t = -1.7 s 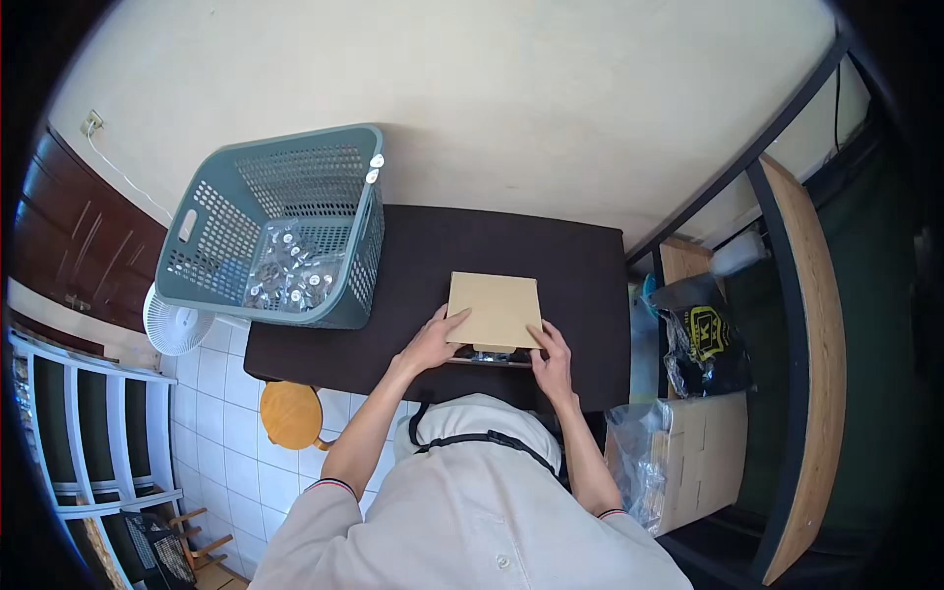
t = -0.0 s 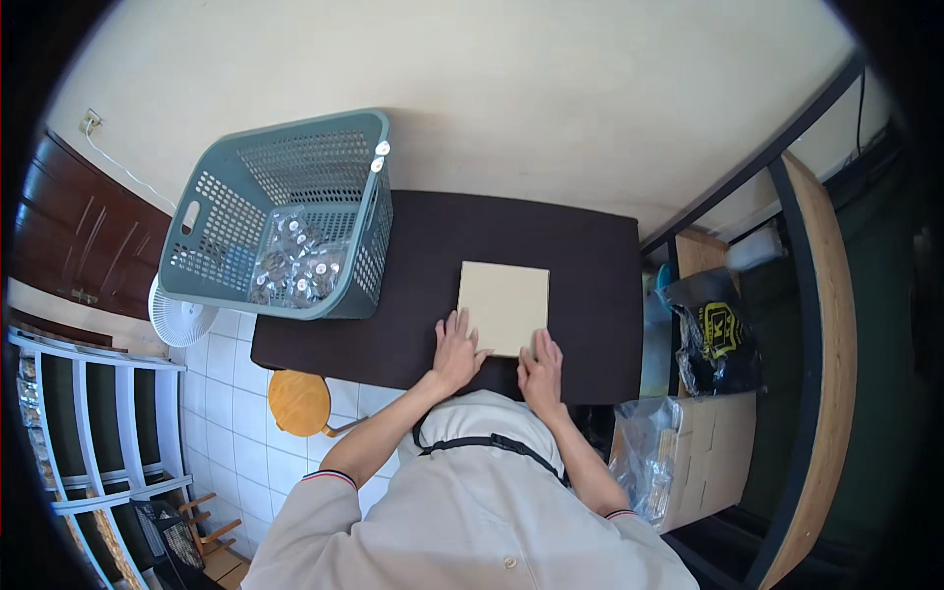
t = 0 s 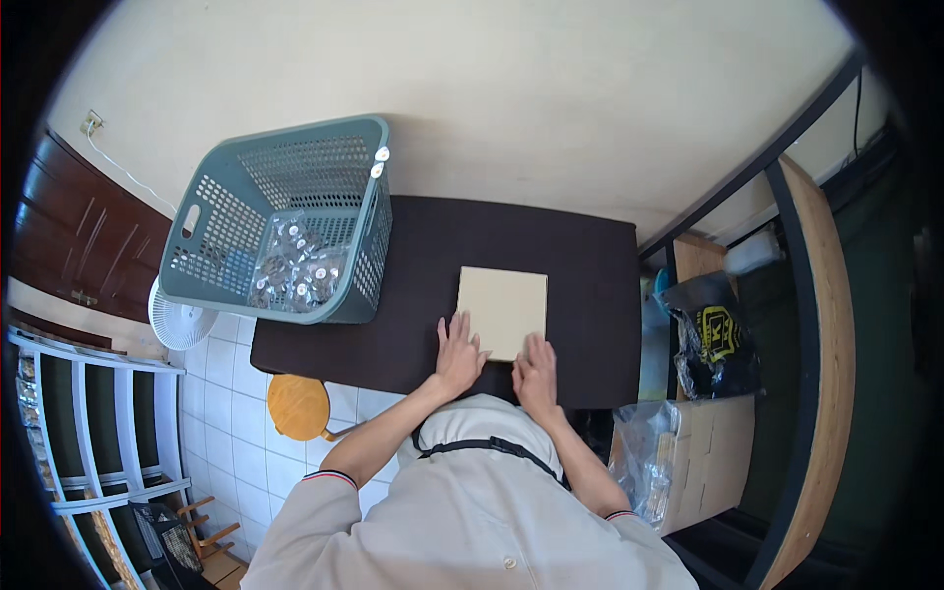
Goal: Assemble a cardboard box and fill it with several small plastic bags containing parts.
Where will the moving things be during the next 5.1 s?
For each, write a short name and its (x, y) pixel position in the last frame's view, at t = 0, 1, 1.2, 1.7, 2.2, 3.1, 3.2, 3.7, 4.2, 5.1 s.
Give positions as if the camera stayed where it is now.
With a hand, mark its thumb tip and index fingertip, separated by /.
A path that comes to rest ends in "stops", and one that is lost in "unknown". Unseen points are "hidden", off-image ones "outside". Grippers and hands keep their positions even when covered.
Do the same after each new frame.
assembled brown cardboard box: (501, 311) (497, 321) (501, 324) (540, 287) (782, 203) (842, 240) (839, 236) (839, 264) stops
left hand: (485, 352)/(475, 335) (467, 301)/(453, 279) (470, 352)/(458, 324) (516, 345)/(491, 296) (544, 353)/(540, 317) (486, 395)/(478, 382) (481, 396)/(473, 382) (486, 415)/(482, 399) (479, 440)/(478, 425) (624, 404)/(603, 412)
right hand: (519, 366)/(521, 352) (534, 302)/(541, 290) (532, 351)/(543, 332) (581, 325)/(590, 304) (826, 306)/(825, 284) (848, 231)/(845, 242) (842, 225)/(839, 235) (763, 328)/(764, 324) (592, 488)/(600, 491) (639, 498)/(653, 492)

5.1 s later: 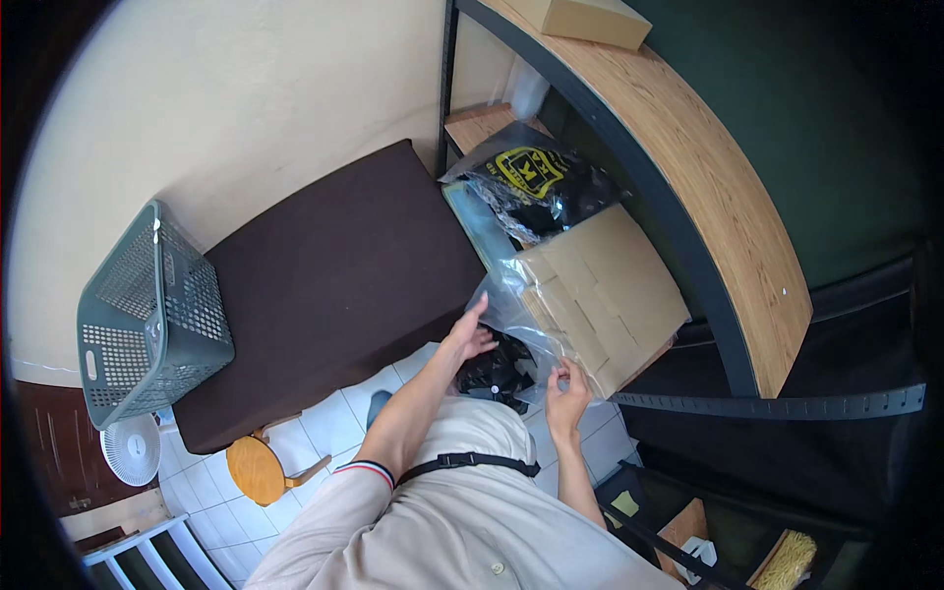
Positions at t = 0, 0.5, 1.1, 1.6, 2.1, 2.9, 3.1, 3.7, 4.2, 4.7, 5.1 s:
flat die-cut cardboard box blank: hidden hidden hidden hidden hidden (600, 303) (592, 308) (512, 350) (358, 402) (294, 371) (288, 262)
left hand: (484, 295)/(482, 316) (506, 264)/(518, 266) (524, 300)/(534, 286) (546, 317)/(544, 306) (546, 311)/(545, 299) (558, 301)/(562, 306) (563, 310)/(555, 319) (457, 346)/(462, 339) (313, 381)/(324, 366) (241, 356)/(255, 340) (229, 269)/(242, 255)
right hand: (555, 373)/(566, 358) (605, 358)/(617, 344) (573, 328)/(578, 316) (596, 323)/(594, 319) (597, 323)/(595, 321) (584, 343)/(588, 337) (562, 361)/(568, 346) (528, 395)/(540, 370) (401, 430)/(410, 410) (330, 379)/(344, 330) (356, 268)/(371, 231)

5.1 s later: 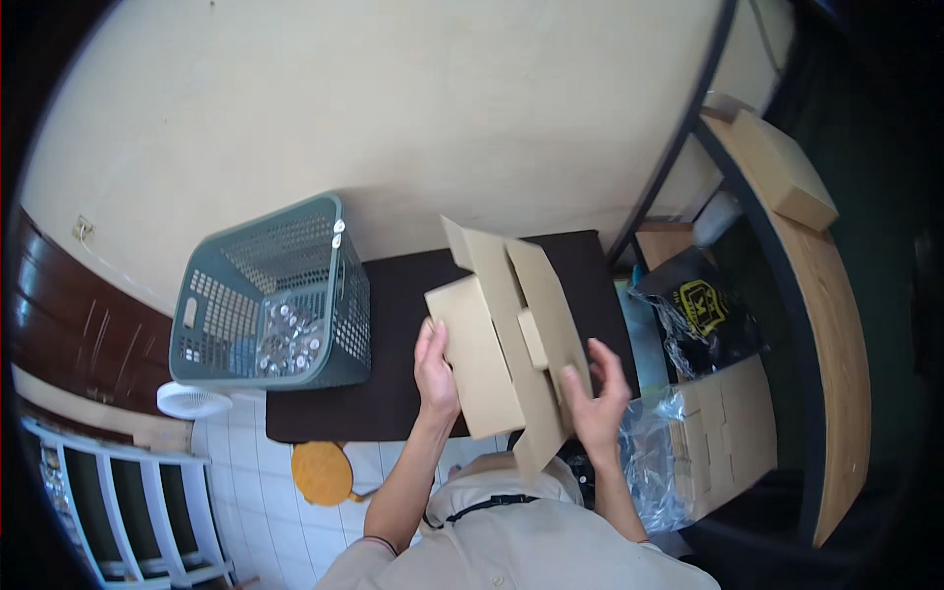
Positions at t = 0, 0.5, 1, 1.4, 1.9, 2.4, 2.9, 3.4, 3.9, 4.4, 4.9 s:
flat die-cut cardboard box blank: (509, 342) (485, 338) (494, 344) (493, 344) (495, 343) (492, 339) (471, 336) stops
left hand: (439, 324)/(456, 314) (557, 410)/(555, 404) (463, 373)/(437, 363) (471, 377)/(439, 358) (516, 381)/(483, 345) (506, 365)/(488, 324) (413, 364)/(405, 336) (493, 397)/(467, 342) stops
right hand: (571, 370)/(595, 342) (568, 354)/(550, 356) (548, 355)/(551, 358) (536, 351)/(539, 349) (523, 362)/(544, 347) (541, 357)/(554, 343) (549, 353)/(560, 325) (540, 352)/(552, 338) (539, 363)/(540, 340) (531, 339)/(529, 312) (527, 393)/(533, 365)

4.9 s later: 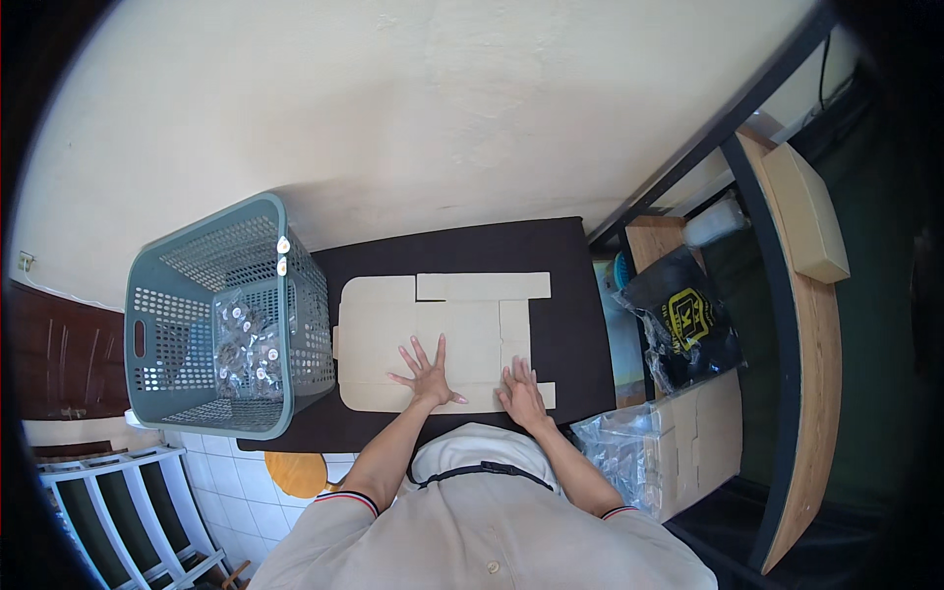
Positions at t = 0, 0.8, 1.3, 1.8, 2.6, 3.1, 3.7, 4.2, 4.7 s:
right hand: (501, 394)/(506, 364) (560, 360)/(583, 354) (479, 389)/(485, 362) (517, 405)/(528, 377) (512, 329)/(524, 306) (506, 381)/(523, 356) (530, 380)/(539, 360) (553, 381)/(556, 368) (538, 372)/(547, 348)

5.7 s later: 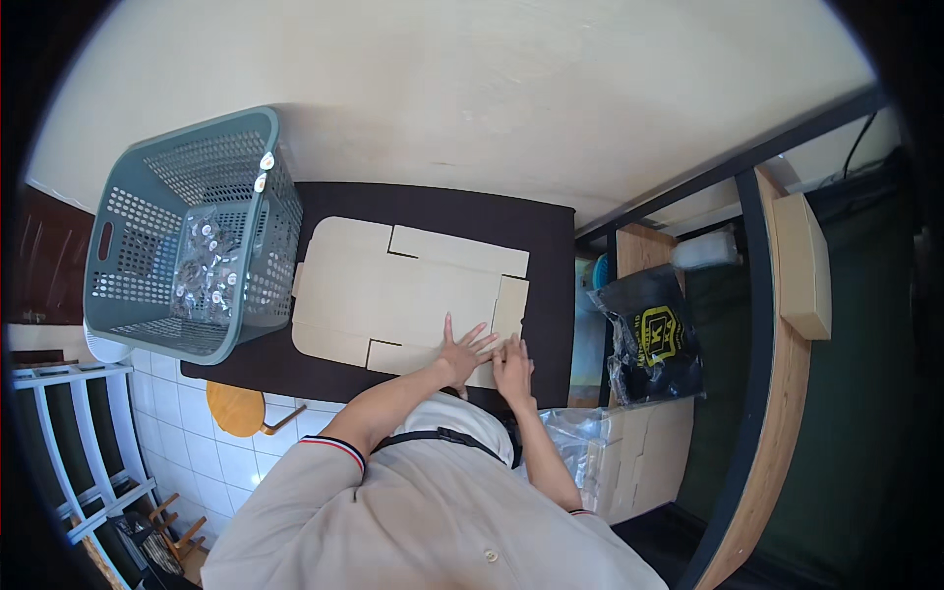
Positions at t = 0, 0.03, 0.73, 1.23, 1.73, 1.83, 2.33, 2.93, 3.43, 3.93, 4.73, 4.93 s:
left hand: (456, 396)/(495, 354) (458, 397)/(496, 353) (460, 354)/(448, 320) (461, 359)/(443, 298) (463, 362)/(444, 302) (462, 362)/(445, 302) (461, 360)/(449, 301) (467, 355)/(448, 298) (469, 354)/(450, 299) (470, 348)/(450, 294) (339, 313)/(298, 306) (324, 318)/(289, 314)
right hand: (496, 351)/(510, 336) (497, 351)/(510, 336) (464, 350)/(466, 335) (464, 357)/(471, 328) (471, 298)/(478, 275) (472, 305)/(479, 282) (463, 377)/(469, 355) (472, 369)/(483, 344) (488, 301)/(496, 284) (478, 364)/(488, 343) (493, 372)/(521, 366) (494, 360)/(511, 356)

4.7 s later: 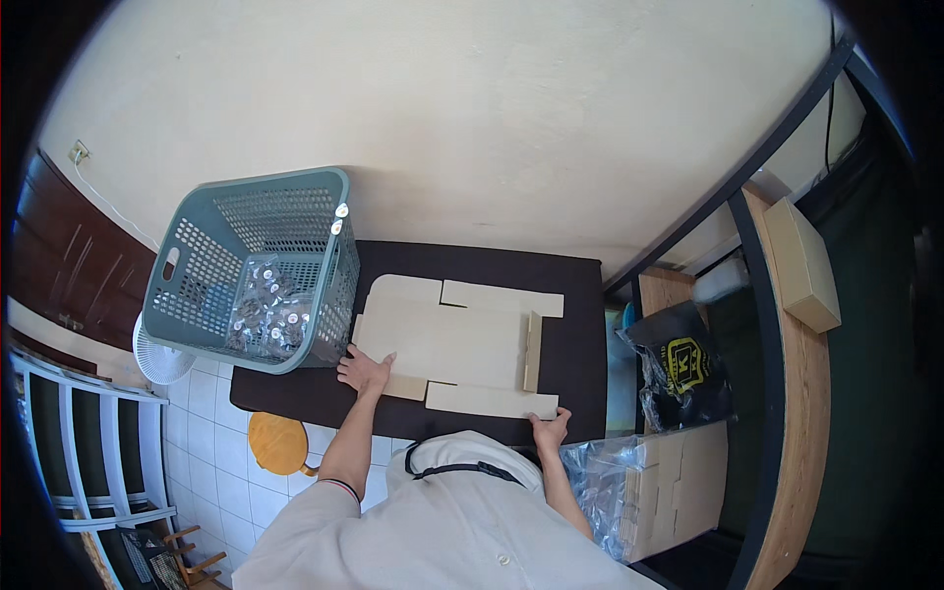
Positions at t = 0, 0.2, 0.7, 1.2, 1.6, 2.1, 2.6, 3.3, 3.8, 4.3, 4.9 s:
flat die-cut cardboard box blank: (454, 345) (454, 342) (496, 343) (490, 347) (496, 343) (491, 343) (495, 342) (502, 346) (501, 343) (514, 348) (513, 343)
left hand: (389, 359)/(351, 350) (375, 362)/(342, 357) (471, 402)/(464, 378) (444, 393)/(400, 346) (454, 399)/(408, 345) (453, 403)/(407, 350) (453, 399)/(405, 346) (462, 374)/(437, 359) (470, 366)/(443, 346) (496, 399)/(484, 367) (470, 392)/(424, 340)
right hand: (532, 413)/(558, 407) (532, 403)/(549, 399) (525, 403)/(533, 405) (472, 398)/(483, 390) (438, 383)/(480, 335) (442, 340)/(485, 287) (442, 306)/(492, 271) (530, 366)/(542, 357) (508, 364)/(531, 349) (552, 377)/(581, 359) (469, 387)/(508, 338)

